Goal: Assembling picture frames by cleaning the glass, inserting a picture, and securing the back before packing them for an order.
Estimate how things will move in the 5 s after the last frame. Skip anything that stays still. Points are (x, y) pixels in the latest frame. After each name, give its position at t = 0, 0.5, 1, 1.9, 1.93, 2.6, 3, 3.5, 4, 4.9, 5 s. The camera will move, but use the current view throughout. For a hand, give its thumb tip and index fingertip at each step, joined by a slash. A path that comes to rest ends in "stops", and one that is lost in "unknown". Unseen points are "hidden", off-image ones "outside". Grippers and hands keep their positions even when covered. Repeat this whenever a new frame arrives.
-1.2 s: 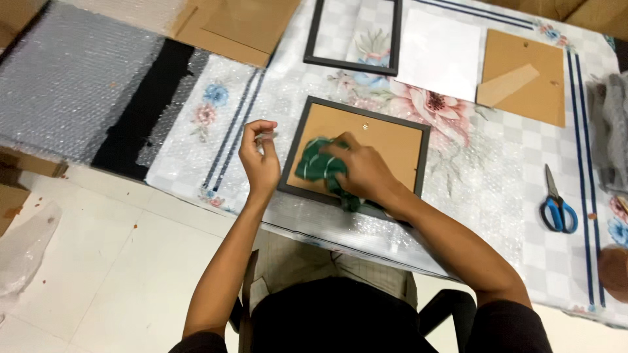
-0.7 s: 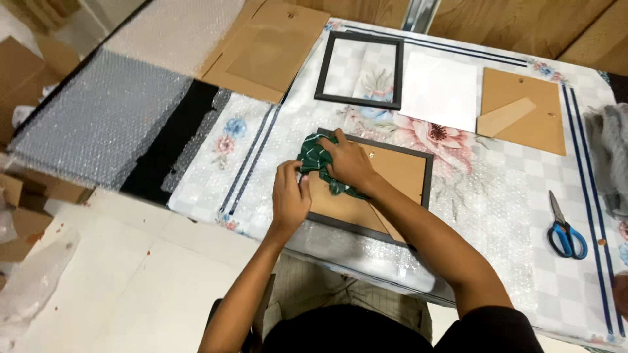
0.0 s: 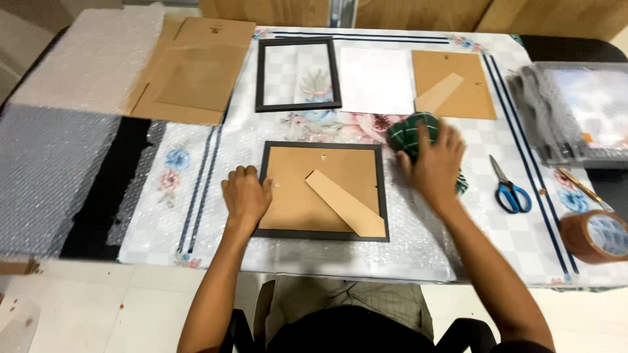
black picture frame with dog photo: (322, 191) (323, 188) (342, 174) (379, 157) (380, 154) (360, 189) (367, 192) (369, 191) (351, 186) (316, 183) (315, 185)
left hand: (270, 179)/(255, 176) (268, 177)/(261, 172) (281, 161)/(272, 149) (313, 145)/(305, 124) (313, 145)/(305, 124) (303, 157)/(302, 139) (242, 157)/(294, 137) (285, 165)/(296, 142) (266, 175)/(269, 153) (263, 185)/(260, 182) (261, 177)/(265, 185)
right hand: (402, 156)/(420, 124) (375, 191)/(391, 181) (392, 181)/(417, 159) (430, 200)/(485, 149) (432, 198)/(491, 146) (431, 213)/(428, 225) (427, 232)/(422, 234) (429, 209)/(441, 212) (472, 173)/(458, 153) (375, 149)/(372, 146) (371, 148)/(368, 144)

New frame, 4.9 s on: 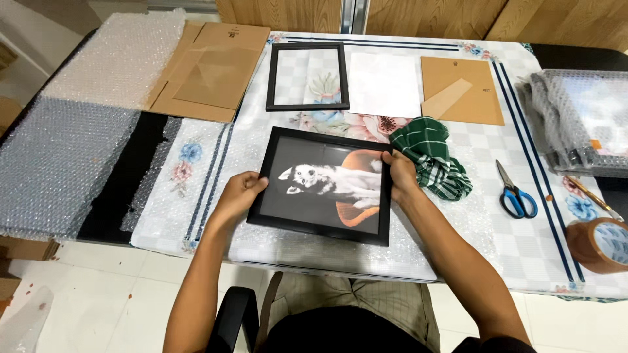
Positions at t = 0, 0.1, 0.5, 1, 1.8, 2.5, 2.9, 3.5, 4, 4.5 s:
green plaid cloth: (432, 157) (432, 157) (432, 157) (432, 157) (432, 157) (432, 157) (432, 157) (423, 153) (510, 167) (510, 167)
left hand: (271, 182)/(268, 179) (270, 174)/(274, 182) (265, 167)/(267, 174) (266, 155)/(264, 160) (272, 162)/(260, 148) (279, 187)/(275, 175) (284, 245)/(283, 199) (271, 183)/(270, 173) (272, 183)/(270, 168) (264, 209)/(257, 216)
right hand: (384, 152)/(381, 150) (380, 151)/(377, 147) (375, 152)/(373, 147) (376, 151)/(372, 149) (371, 159)/(375, 147) (350, 159)/(357, 137) (345, 170)/(347, 151) (416, 149)/(429, 120) (374, 177)/(392, 163) (321, 245)/(315, 210)

